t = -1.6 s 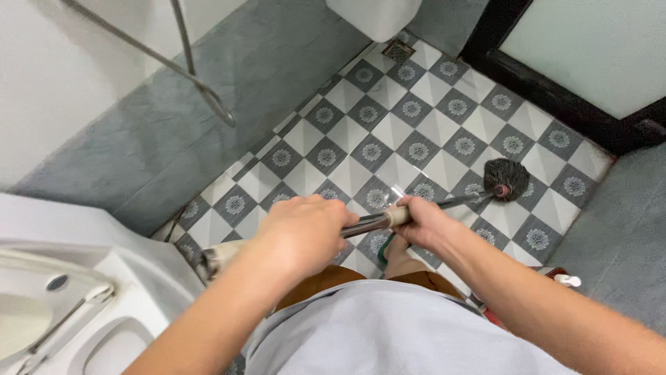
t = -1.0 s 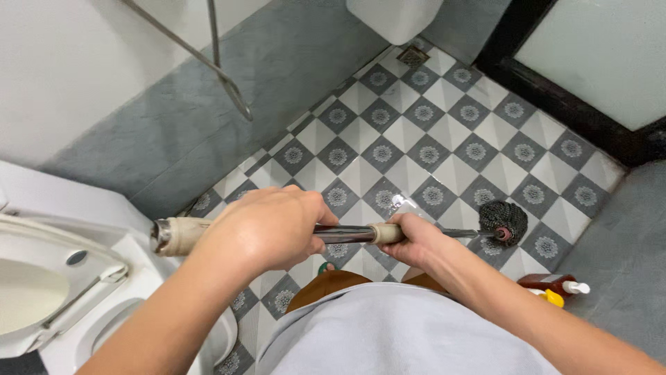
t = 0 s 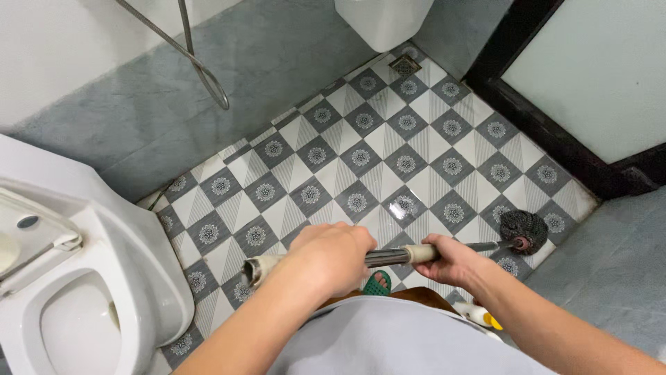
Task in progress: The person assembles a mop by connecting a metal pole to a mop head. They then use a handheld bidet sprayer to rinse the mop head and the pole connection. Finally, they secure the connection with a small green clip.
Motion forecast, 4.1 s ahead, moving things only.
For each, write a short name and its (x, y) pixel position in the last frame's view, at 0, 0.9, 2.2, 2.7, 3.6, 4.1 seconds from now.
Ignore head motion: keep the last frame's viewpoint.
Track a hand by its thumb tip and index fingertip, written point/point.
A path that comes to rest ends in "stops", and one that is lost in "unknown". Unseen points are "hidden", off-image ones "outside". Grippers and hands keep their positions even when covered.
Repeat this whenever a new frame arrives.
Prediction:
mop with metal pole and dark string head: (442, 250) (255, 301) (293, 231) (316, 235) (184, 181) (191, 157)
left hand: (367, 270)/(365, 258) outside/(67, 334) (299, 258)/(289, 238) (335, 248)/(317, 226) (192, 188)/(181, 179) (189, 161)/(188, 153)
right hand: (424, 240)/(417, 246) (258, 272)/(259, 281) (333, 217)/(330, 239) (332, 226)/(334, 237) (210, 167)/(214, 175) (219, 67)/(223, 73)

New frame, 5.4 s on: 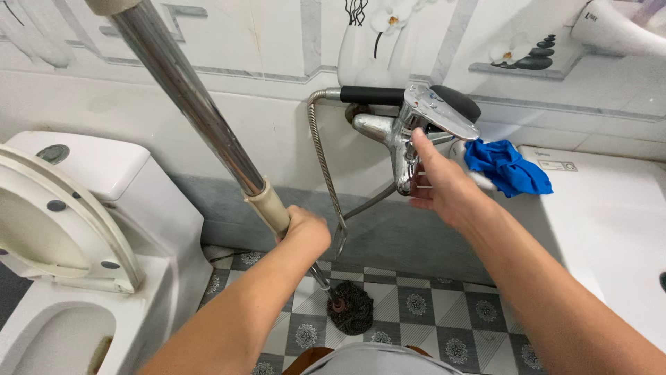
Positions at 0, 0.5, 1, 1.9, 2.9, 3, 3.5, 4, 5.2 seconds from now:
mop with metal pole and dark string head: (300, 246) (305, 247) (306, 245) (307, 246) (307, 249) (303, 248) (263, 268) (250, 348) outside
chrome faucet lever: (441, 110) (441, 110) (441, 110) (436, 102) (432, 99) (433, 103) (442, 92) hidden hidden
left hand: (301, 248)/(303, 240) (302, 254)/(303, 241) (302, 252)/(305, 243) (305, 253)/(305, 246) (308, 253)/(305, 246) (303, 254)/(302, 245) (268, 269)/(272, 257) (235, 369)/(234, 374) outside
right hand: (419, 133)/(406, 167) (409, 136)/(405, 165) (433, 139)/(434, 149) (456, 107)/(441, 125) (451, 102)/(437, 118) (449, 103)/(437, 118) (411, 144)/(409, 152) (299, 318)/(303, 323) (282, 373)/(277, 374)

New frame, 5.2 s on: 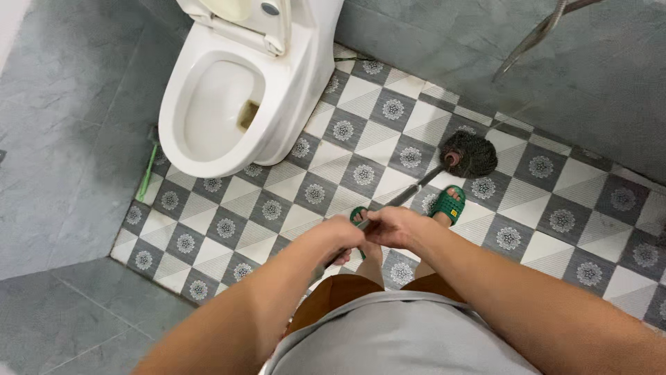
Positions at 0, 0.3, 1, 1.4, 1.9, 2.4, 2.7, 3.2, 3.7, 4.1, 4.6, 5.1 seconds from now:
mop with metal pole and dark string head: (359, 227) (369, 212) (350, 234) (370, 221) (356, 226) (373, 217) (366, 218) (354, 231) (368, 220) (356, 235) (354, 227) (360, 232)
left hand: (362, 245)/(356, 245) (357, 233)/(358, 232) (356, 251)/(347, 247) (366, 241)/(360, 241) (347, 249)/(338, 236) (372, 238)/(362, 220) (359, 239)/(356, 237) (362, 249)/(348, 254) (370, 250)/(358, 240) (353, 261)/(347, 259) (354, 245)/(344, 248) (353, 255)/(345, 243)
right hand: (368, 212)/(362, 213) (369, 208)/(366, 211) (354, 215)/(358, 221) (369, 205)/(367, 209) (359, 213)/(357, 213) (373, 205)/(372, 208) (367, 209)/(371, 212) (352, 218)/(353, 225) (364, 210)/(363, 218) (373, 213)/(364, 217) (380, 215)/(374, 219) (379, 214)/(382, 225)

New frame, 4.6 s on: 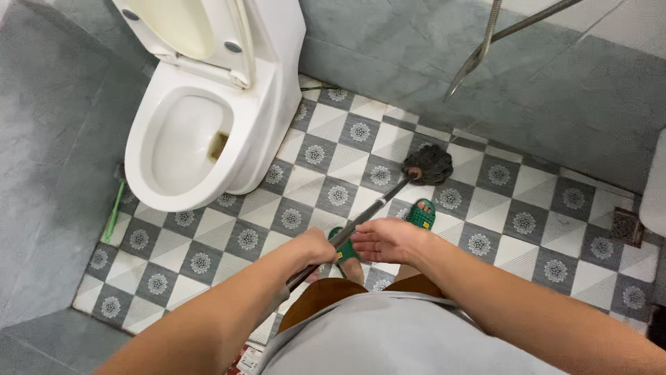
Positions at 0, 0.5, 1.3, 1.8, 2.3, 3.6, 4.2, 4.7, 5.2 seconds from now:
mop with metal pole and dark string head: (335, 241) (342, 246) (337, 227) (359, 196) (321, 211) (316, 228) (348, 210) (342, 214) (313, 233)
left hand: (336, 258)/(326, 262) (335, 268)/(327, 257) (332, 246)/(324, 247) (348, 212)/(349, 203) (298, 226)/(297, 230) (291, 246)/(289, 238) (335, 227)/(333, 213) (332, 230)/(325, 227) (304, 254)/(289, 257)
right hand: (359, 228)/(354, 233) (359, 227)/(363, 239) (350, 208)/(347, 210) (356, 188)/(349, 192) (339, 194)/(341, 198) (334, 205)/(333, 213) (354, 199)/(350, 208) (342, 205)/(346, 208) (321, 217)/(324, 222)

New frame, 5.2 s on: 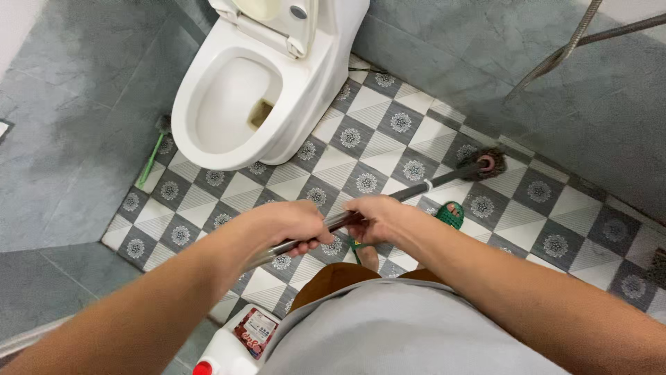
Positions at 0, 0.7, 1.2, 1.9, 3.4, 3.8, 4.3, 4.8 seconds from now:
mop with metal pole and dark string head: (338, 221) (372, 211) (386, 196) (357, 225) (376, 216) (378, 215) (375, 221) (344, 228)
left hand: (330, 241)/(315, 243) (366, 226)/(362, 229) (372, 213)/(368, 219) (345, 252)/(335, 250) (366, 228)/(359, 233) (371, 228)/(366, 235) (361, 242)/(356, 239) (323, 249)/(318, 251)
right hand: (346, 204)/(348, 210) (377, 197)/(375, 207) (427, 178)/(427, 183) (379, 202)/(366, 209) (382, 195)/(375, 210) (384, 196)/(378, 207) (374, 204)/(372, 210) (347, 209)/(351, 207)

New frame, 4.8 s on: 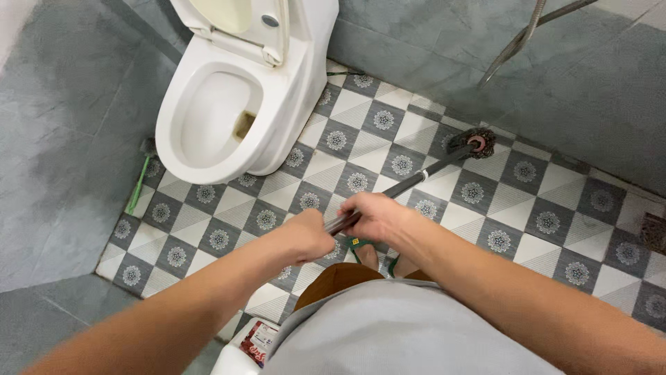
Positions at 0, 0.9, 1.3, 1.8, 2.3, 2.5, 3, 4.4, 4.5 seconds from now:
mop with metal pole and dark string head: (341, 223) (367, 216) (344, 230) (361, 224) (354, 228) (340, 230) (366, 214) (361, 223) (357, 228)
left hand: (323, 244)/(318, 247) (367, 231)/(357, 236) (352, 236)/(340, 246) (361, 245)/(356, 249) (348, 249)/(347, 246) (343, 251)/(336, 250) (367, 233)/(362, 237) (362, 242)/(357, 244) (353, 247)/(351, 245)
right hand: (344, 205)/(347, 203) (371, 203)/(376, 203) (349, 213)/(356, 217) (359, 216)/(357, 220) (351, 215)/(351, 220) (342, 215)/(338, 224) (362, 204)/(362, 214) (358, 214)/(360, 222) (357, 219)/(356, 228)

